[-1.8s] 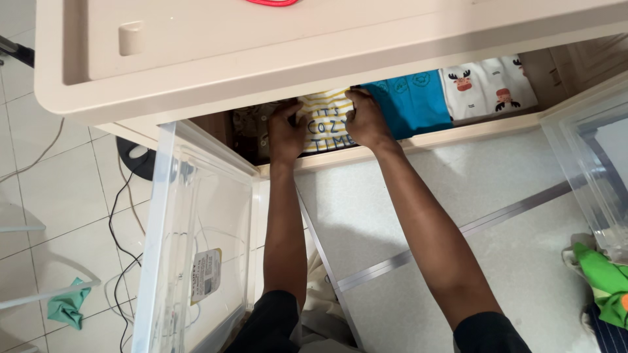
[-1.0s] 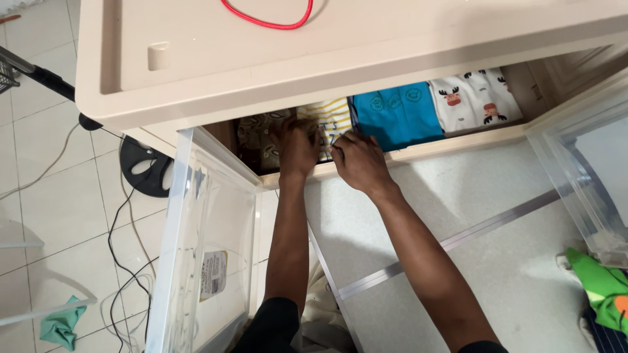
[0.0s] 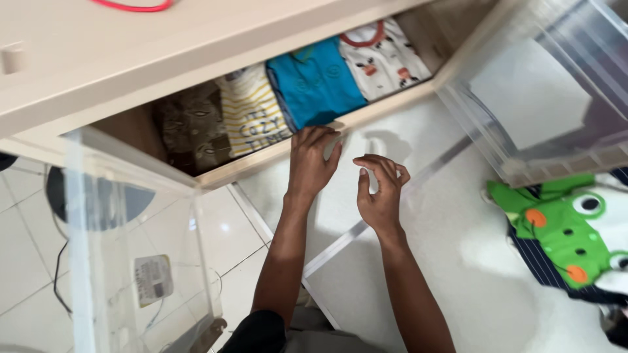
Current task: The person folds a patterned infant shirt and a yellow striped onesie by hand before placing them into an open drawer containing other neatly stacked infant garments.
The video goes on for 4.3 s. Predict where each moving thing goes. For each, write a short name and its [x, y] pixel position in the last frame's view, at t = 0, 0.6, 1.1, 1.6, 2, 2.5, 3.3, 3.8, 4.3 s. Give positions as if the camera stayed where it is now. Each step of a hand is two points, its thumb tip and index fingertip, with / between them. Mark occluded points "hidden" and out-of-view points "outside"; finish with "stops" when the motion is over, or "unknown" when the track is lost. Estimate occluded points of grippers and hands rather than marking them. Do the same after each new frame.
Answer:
green frog hooded romper: [567, 230] [567, 230] [567, 230] [567, 230] [582, 209] [578, 215] [524, 224] [488, 234] [475, 251]
left hand: [339, 147]/[338, 138] [436, 200]/[436, 188] [540, 266]/[558, 249] [612, 291]/outside [614, 293]/outside [589, 272]/[600, 271] [513, 243]/[525, 248] [479, 224]/[484, 211] [448, 241]/[460, 225]
right hand: [364, 173]/[356, 164] [447, 234]/[449, 219] [563, 277]/[578, 264] outside outside outside [547, 279]/[560, 262] [554, 258]/[555, 246] [514, 272]/[553, 253]

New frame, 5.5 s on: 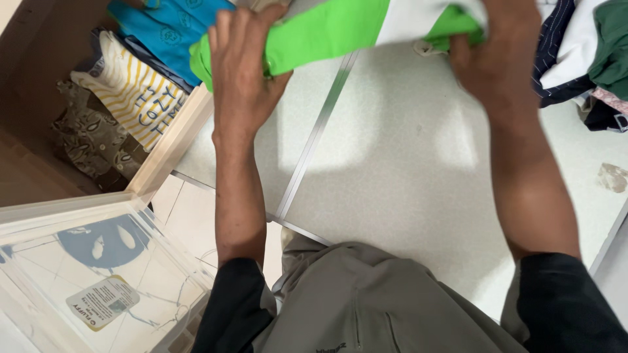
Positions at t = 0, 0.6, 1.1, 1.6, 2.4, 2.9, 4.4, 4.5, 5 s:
green frog hooded romper: [339, 29] [342, 112] [349, 129] [352, 135] [354, 129] [355, 132] [355, 138] stops
left hand: [291, 67]/[282, 14] [297, 166]/[284, 130] [279, 188]/[293, 170] [303, 177]/[300, 167] [422, 158]/[418, 114] [422, 174]/[418, 121] [420, 171]/[414, 123] stops

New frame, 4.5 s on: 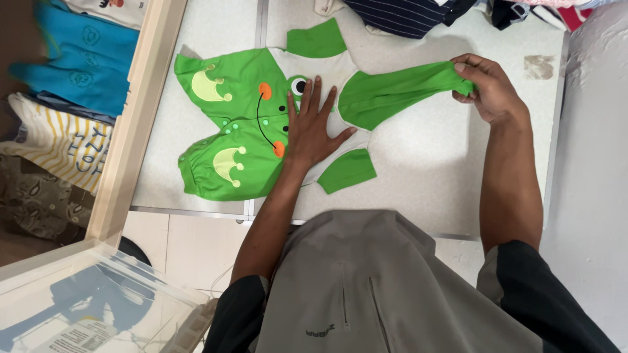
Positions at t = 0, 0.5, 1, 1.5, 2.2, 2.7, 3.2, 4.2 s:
green frog hooded romper: [281, 120] [284, 121] [282, 118] [282, 109] [285, 112] [284, 113] [282, 112] [285, 107]
left hand: [355, 130]/[333, 86] [358, 131]/[335, 88] [356, 129]/[335, 86] [246, 82]/[242, 62] [202, 82]/[176, 54] [191, 74]/[179, 70] [187, 87]/[156, 69] [248, 103]/[211, 65]
right hand: [457, 64]/[450, 69] [464, 41]/[466, 47] [409, 57]/[423, 37] [300, 76]/[295, 48] [296, 89]/[301, 45] [295, 90]/[302, 50] [297, 91]/[299, 51] [241, 92]/[233, 57]

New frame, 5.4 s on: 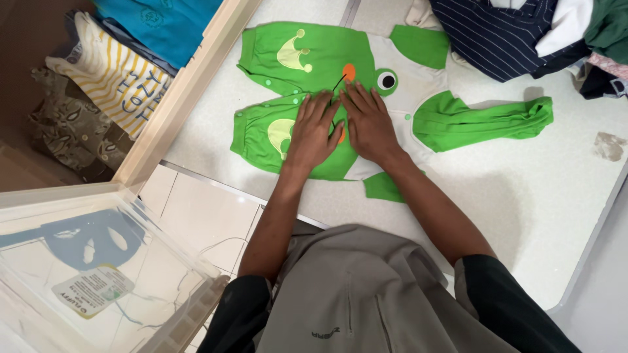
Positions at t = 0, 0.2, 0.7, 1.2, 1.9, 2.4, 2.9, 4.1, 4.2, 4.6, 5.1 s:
green frog hooded romper: [351, 106] [351, 106] [351, 106] [351, 106] [354, 103] [361, 70] [362, 61] [376, 130] [369, 144] [360, 143] [360, 108]
left hand: [341, 122]/[338, 101] [335, 133]/[332, 107] [309, 148]/[303, 128] [310, 147]/[300, 126] [343, 156]/[325, 105] [347, 122]/[315, 65] [332, 88]/[311, 38] [324, 140]/[334, 100] [312, 147]/[333, 104] [300, 108]/[312, 90] [298, 42]/[303, 22]
right hand: [351, 119]/[340, 93] [356, 124]/[352, 96] [405, 132]/[412, 104] [460, 139]/[490, 106] [381, 151]/[401, 112] [406, 90]/[420, 60] [424, 69]/[422, 62] [429, 116]/[419, 127] [426, 155]/[411, 140] [421, 132]/[407, 125] [435, 62]/[436, 53]

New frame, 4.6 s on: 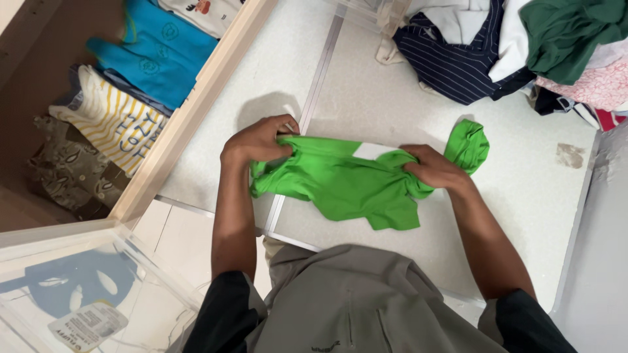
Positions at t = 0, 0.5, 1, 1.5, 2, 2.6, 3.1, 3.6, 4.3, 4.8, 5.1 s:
green frog hooded romper: [348, 178] [345, 146] [342, 133] [336, 132] [337, 132] [342, 136] [345, 137] stops
left hand: [288, 151]/[297, 134] [282, 90]/[285, 73] [313, 110]/[292, 76] [293, 106]/[278, 76] [275, 147]/[263, 123] [264, 174]/[250, 159] [250, 157]/[233, 151] [325, 168]/[322, 150] [355, 160]/[353, 135] [394, 157]/[403, 131] [394, 158]/[404, 132]
right hand: [405, 165]/[392, 158] [410, 101]/[411, 94] [383, 101]/[388, 79] [370, 110]/[382, 74] [370, 112]/[393, 73] [315, 178]/[306, 143] [311, 193]/[303, 146] [352, 166]/[352, 143] [363, 208]/[374, 166] [371, 215]/[385, 173] [442, 171]/[452, 156]

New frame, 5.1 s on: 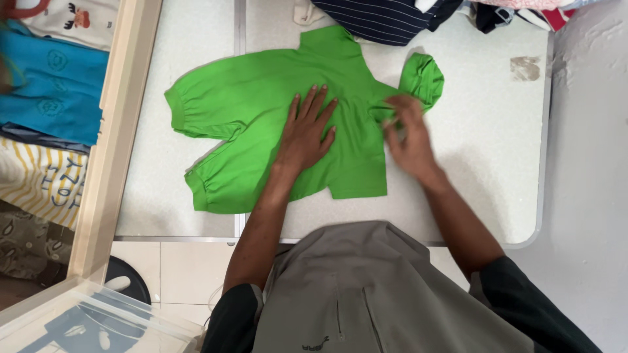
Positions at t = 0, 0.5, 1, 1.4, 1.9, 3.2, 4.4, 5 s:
green frog hooded romper: [289, 123] [290, 122] [294, 122] [294, 123] [293, 127] [314, 117] [281, 131] [281, 131]
left hand: [334, 128]/[335, 98] [376, 133]/[380, 108] [378, 139]/[378, 118] [383, 144]/[383, 102] [385, 148]/[380, 102] [352, 126]/[343, 88] [252, 144]/[245, 119] [198, 116]/[192, 99]
right hand: [384, 126]/[386, 108] [430, 99]/[429, 94] [445, 63]/[444, 60] [433, 80]/[439, 77] [425, 105]/[449, 75] [488, 57]/[495, 38] [311, 109]/[312, 72] [309, 76]/[296, 62]

